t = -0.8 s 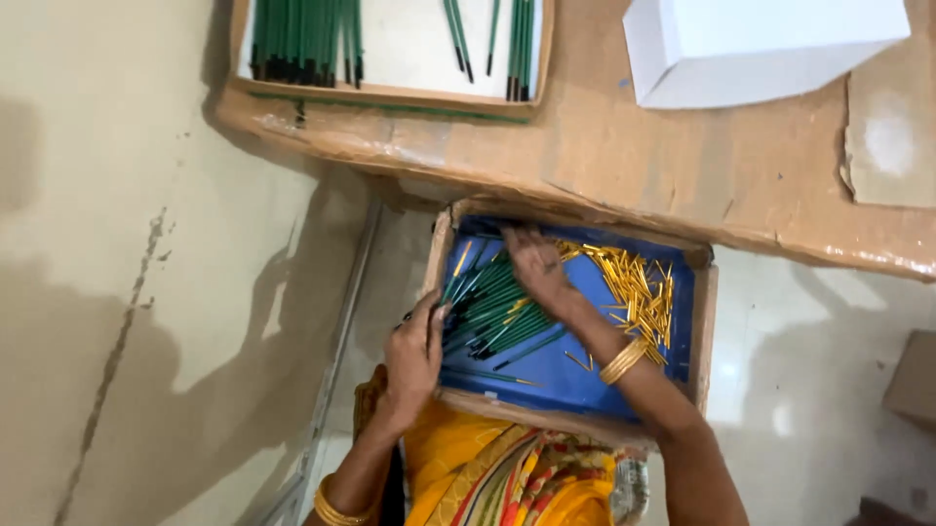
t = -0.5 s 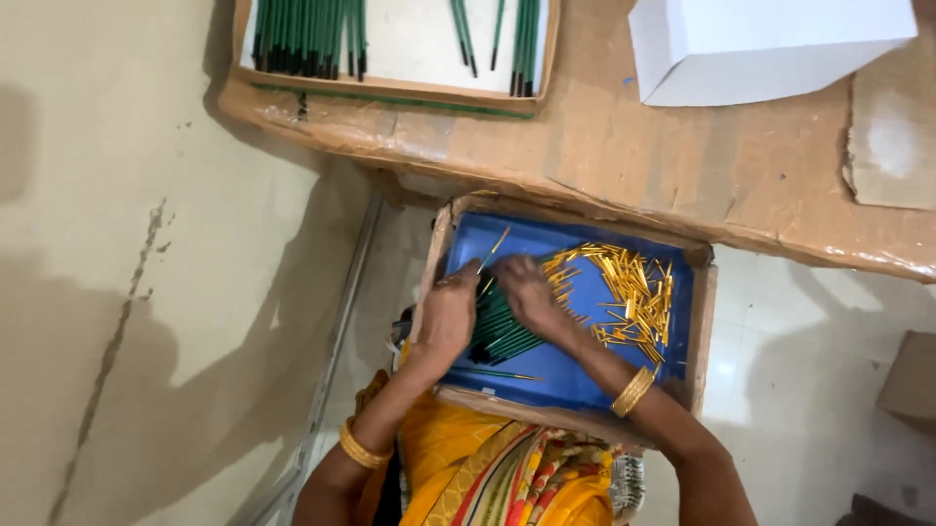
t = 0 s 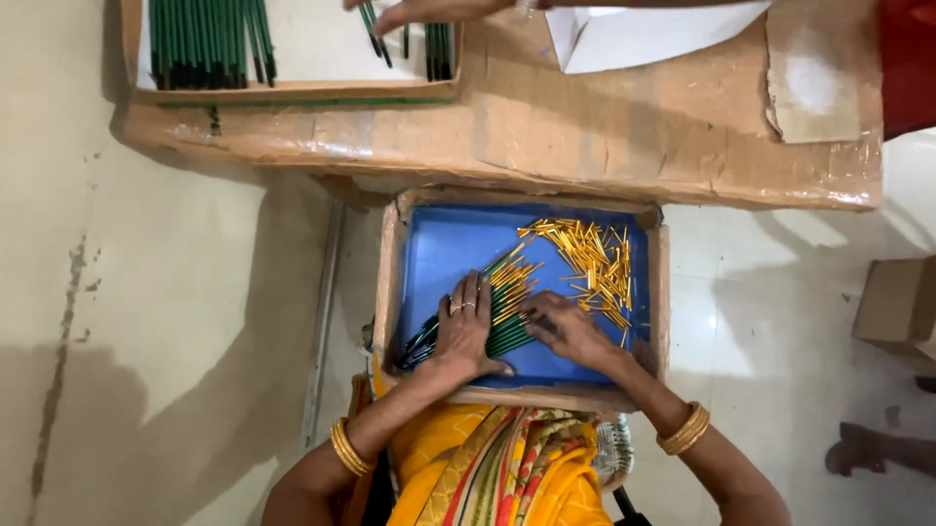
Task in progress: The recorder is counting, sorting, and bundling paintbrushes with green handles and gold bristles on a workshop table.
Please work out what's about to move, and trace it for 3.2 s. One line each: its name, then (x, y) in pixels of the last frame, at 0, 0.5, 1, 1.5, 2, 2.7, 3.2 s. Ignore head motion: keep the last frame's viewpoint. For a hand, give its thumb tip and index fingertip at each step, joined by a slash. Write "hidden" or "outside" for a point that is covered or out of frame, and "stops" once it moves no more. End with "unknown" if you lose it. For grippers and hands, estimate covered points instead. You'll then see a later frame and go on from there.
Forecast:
bundle of green paintbrushes with gold tips: (486, 314) (491, 318) (522, 294) (529, 298) (530, 304) (527, 316) (517, 331)
left hand: (511, 370)/(481, 277) (488, 334)/(493, 290) (511, 321)/(515, 283) (542, 320)/(531, 278) (540, 321)/(533, 278) (532, 350)/(534, 339) (513, 350)/(521, 332)
right hand: (529, 337)/(520, 311) (547, 340)/(546, 327) (557, 336)/(555, 325) (503, 334)/(521, 267) (505, 336)/(522, 271) (579, 258)/(557, 252) (543, 329)/(540, 331)

